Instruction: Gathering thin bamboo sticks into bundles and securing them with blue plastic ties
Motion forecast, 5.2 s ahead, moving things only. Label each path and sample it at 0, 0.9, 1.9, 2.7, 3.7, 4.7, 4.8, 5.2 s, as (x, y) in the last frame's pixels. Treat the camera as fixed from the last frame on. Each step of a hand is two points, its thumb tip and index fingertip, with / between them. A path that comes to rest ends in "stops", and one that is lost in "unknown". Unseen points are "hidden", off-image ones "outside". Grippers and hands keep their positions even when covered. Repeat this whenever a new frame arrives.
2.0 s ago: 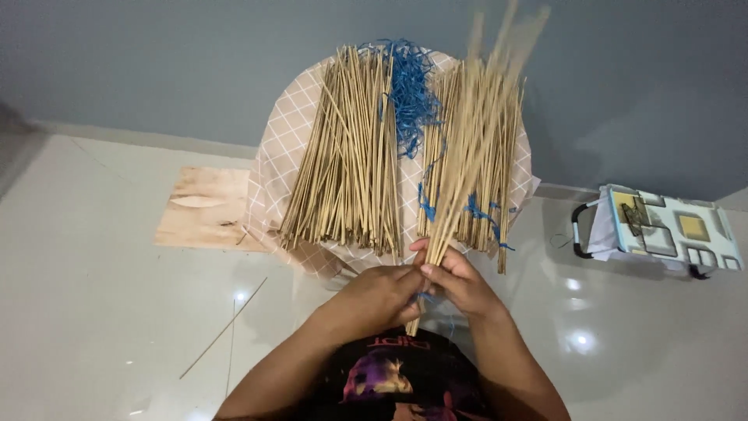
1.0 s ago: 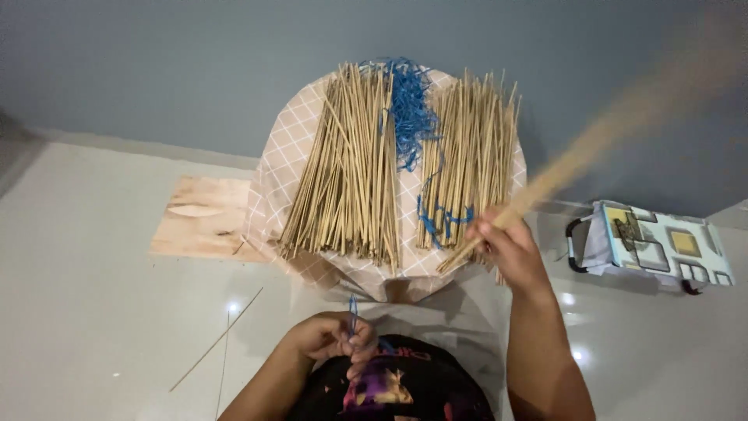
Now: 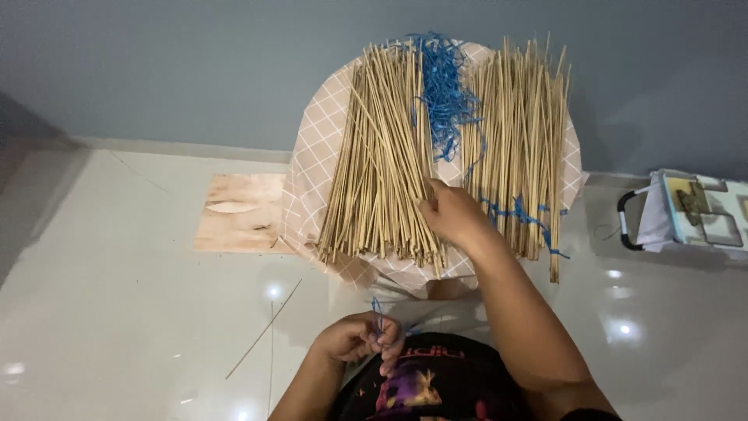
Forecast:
bundle of thin bamboo sticks: (559, 171) (559, 171) (593, 144) (446, 155) (452, 143) (429, 135) (443, 134) (428, 138)
blue plastic tie: (556, 253) (556, 253) (572, 239) (462, 247) (456, 261) stops
left hand: (371, 343)/(375, 342) (411, 81)/(402, 65) (425, 288)/(420, 287) (448, 242)/(432, 222) (446, 262)/(443, 253) (445, 260)/(443, 253) (450, 263)/(447, 257) (449, 265)/(446, 261)
right hand: (424, 203)/(429, 175) (547, 272)/(546, 257) (563, 248)/(561, 235) (476, 249)/(459, 247) (454, 278)/(443, 260) (457, 271)/(443, 265) stops

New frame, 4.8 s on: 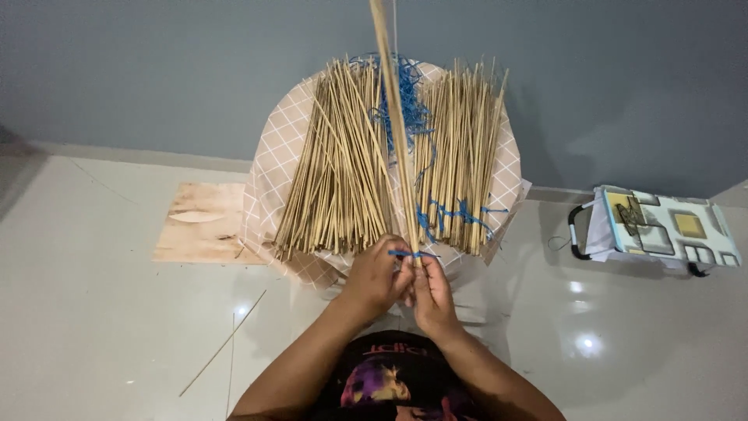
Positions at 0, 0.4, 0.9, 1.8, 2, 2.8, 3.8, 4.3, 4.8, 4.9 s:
bundle of thin bamboo sticks: (396, 134) (381, 137) (456, 132) (324, 166) (335, 169) (426, 195) (395, 202) (397, 202) (415, 202) (406, 202)
blue plastic tie: (415, 254) (412, 254) (441, 251) (395, 255) (398, 255) (400, 284) (405, 284) (398, 283) (401, 287) (404, 286)
left hand: (410, 259)/(408, 254) (409, 260)/(406, 256) (376, 240)/(385, 250) (380, 229)/(395, 236) (382, 229)/(391, 238) (418, 245)/(421, 258) (407, 240)/(414, 256) (404, 240)/(412, 258) (416, 246)/(421, 265) (416, 245)/(422, 263)
right hand: (419, 269)/(406, 264) (419, 269)/(404, 266) (444, 263)/(432, 266) (414, 267)/(411, 261) (434, 254)/(426, 239) (406, 289)/(409, 286) (413, 281)/(412, 280) (414, 289)/(406, 286) (411, 286)/(407, 289) (412, 284)/(414, 290)

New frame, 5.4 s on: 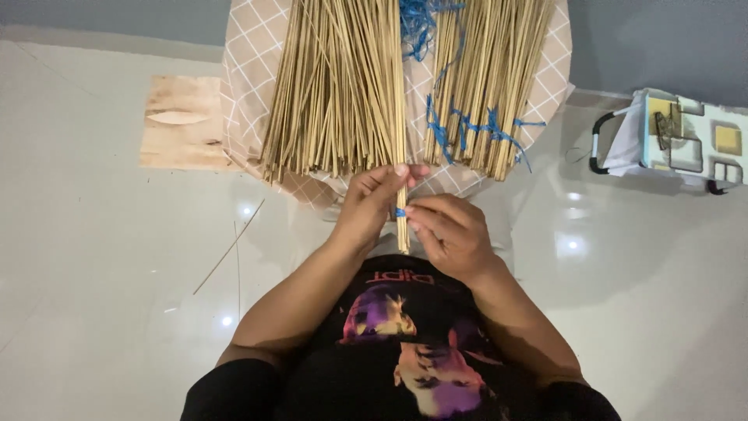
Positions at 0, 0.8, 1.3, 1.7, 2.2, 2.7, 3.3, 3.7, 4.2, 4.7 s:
bundle of thin bamboo sticks: (397, 115) (393, 114) (401, 111) (400, 116) (369, 104) (397, 115) (322, 97) (265, 130) (189, 118) (247, 39)
blue plastic tie: (401, 213) (404, 213) (402, 218) (414, 227) (404, 215) (412, 225) (410, 226) (413, 186) (538, 170) (582, 178)
left hand: (407, 163)/(416, 184) (405, 161)/(414, 185) (404, 169)/(412, 194) (412, 179)/(420, 198) (398, 167)/(409, 185) (413, 173)/(422, 196) (375, 174)/(394, 189) (353, 162)/(374, 166) (312, 164)/(336, 165) (248, 108)/(243, 116)
right hand: (415, 218)/(407, 209) (418, 220)/(416, 223) (414, 220)/(407, 214) (426, 238)/(426, 235) (413, 219)/(411, 203) (428, 225)/(427, 224) (429, 242)/(423, 239) (446, 207)/(449, 217) (531, 182)/(527, 177) (580, 188)/(578, 185)

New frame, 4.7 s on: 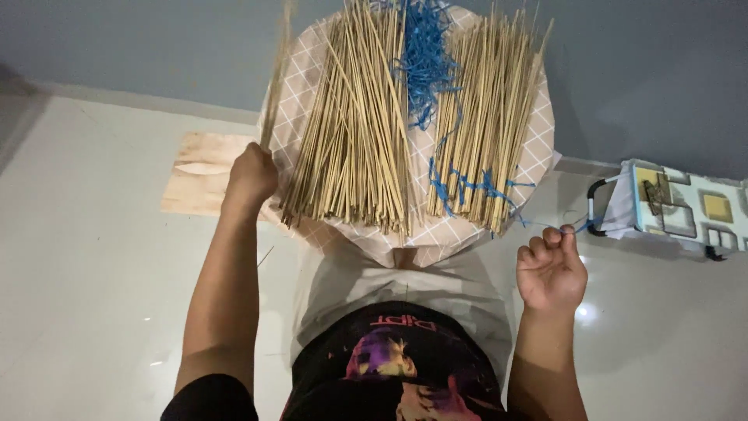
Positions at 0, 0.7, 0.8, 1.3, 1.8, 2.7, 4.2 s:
bundle of thin bamboo sticks: (273, 99) (296, 128) (297, 125) (308, 129) (308, 130) hidden hidden
blue plastic tie: (573, 228) (561, 192) (542, 152) hidden hidden hidden hidden
bundle of thin bamboo sticks: (517, 131) (517, 131) (517, 131) (517, 131) (517, 131) (559, 117) (478, 164)
blue plastic tie: hidden hidden hidden hidden hidden (476, 206) (439, 245)
left hand: (269, 156)/(264, 163) (293, 122)/(288, 122) (295, 116)/(293, 116) (303, 107)/(297, 116) (310, 115)/(298, 124) (328, 151)/(329, 137) (428, 247)/(428, 247)
right hand: (572, 237)/(570, 234) (553, 201)/(550, 200) (537, 161)/(541, 161) (434, 70)/(437, 48) (500, 181)/(512, 194) (494, 188)/(499, 170) (446, 218)/(444, 203)

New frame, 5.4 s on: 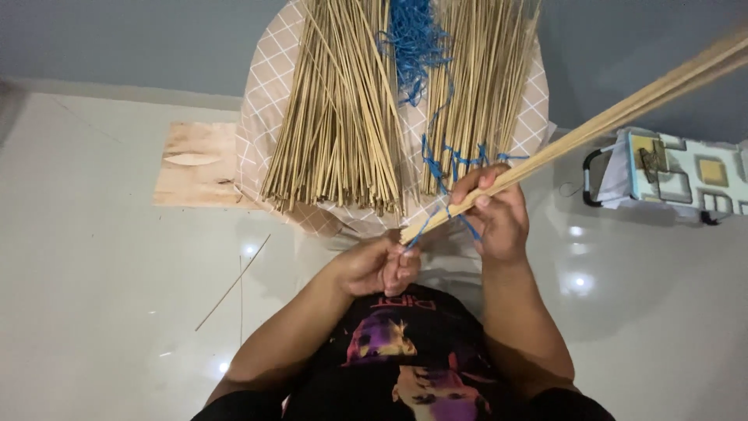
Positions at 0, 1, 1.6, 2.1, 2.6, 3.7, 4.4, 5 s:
bundle of thin bamboo sticks: (573, 140) (402, 97) hidden hidden hidden hidden hidden hidden
blue plastic tie: (445, 215) (344, 245) hidden hidden hidden hidden hidden hidden
bundle of thin bamboo sticks: hidden (521, 94) (521, 94) (521, 94) (521, 94) (480, 91) (478, 114) (464, 111)
blue plastic tie: hidden (515, 148) (515, 148) (515, 148) (515, 148) (495, 162) (454, 199) (443, 211)
left hand: (399, 243)/(407, 253) (322, 260)/(328, 265) (397, 64)/(388, 67) (404, 49)/(399, 54) (420, 276)/(420, 276) (495, 244)/(504, 227) (452, 206)/(449, 185) (427, 208)/(427, 210)
right hand: (481, 200)/(487, 187) (404, 124)/(418, 116) (491, 217)/(487, 205) (513, 190)/(514, 180) (524, 205)/(530, 183) (488, 201)/(497, 173) (442, 235)/(450, 200) (436, 242)/(435, 215)

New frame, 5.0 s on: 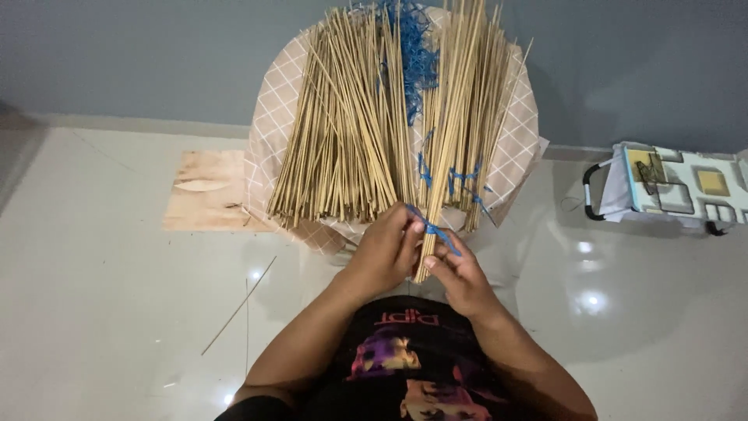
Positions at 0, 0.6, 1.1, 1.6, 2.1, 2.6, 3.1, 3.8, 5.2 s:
bundle of thin bamboo sticks: (449, 134) (432, 132) (394, 148) (468, 131) (397, 119) (408, 126) hidden hidden hidden
blue plastic tie: (431, 229) (439, 227) (417, 245) (320, 202) (315, 235) (328, 236) (392, 180) hidden hidden
bamboo stick bundle with blue tie: hidden hidden hidden hidden (493, 144) (493, 144) (493, 144) (493, 144) (543, 132)
left hand: (418, 227)/(419, 229) (436, 241)/(432, 217) (427, 224)/(425, 217) (346, 221)/(343, 215) (315, 248)/(311, 240) (322, 244)/(320, 241) (386, 188)/(381, 184) (386, 72)/(393, 69) (438, 303)/(446, 298)
right hand: (430, 260)/(429, 233) (446, 254)/(432, 235) (437, 257)/(427, 239) (453, 261)/(441, 242) (403, 196)/(399, 188) (408, 200)/(415, 176) (491, 232)/(489, 216) (510, 247)/(506, 237) (556, 226)/(559, 206)

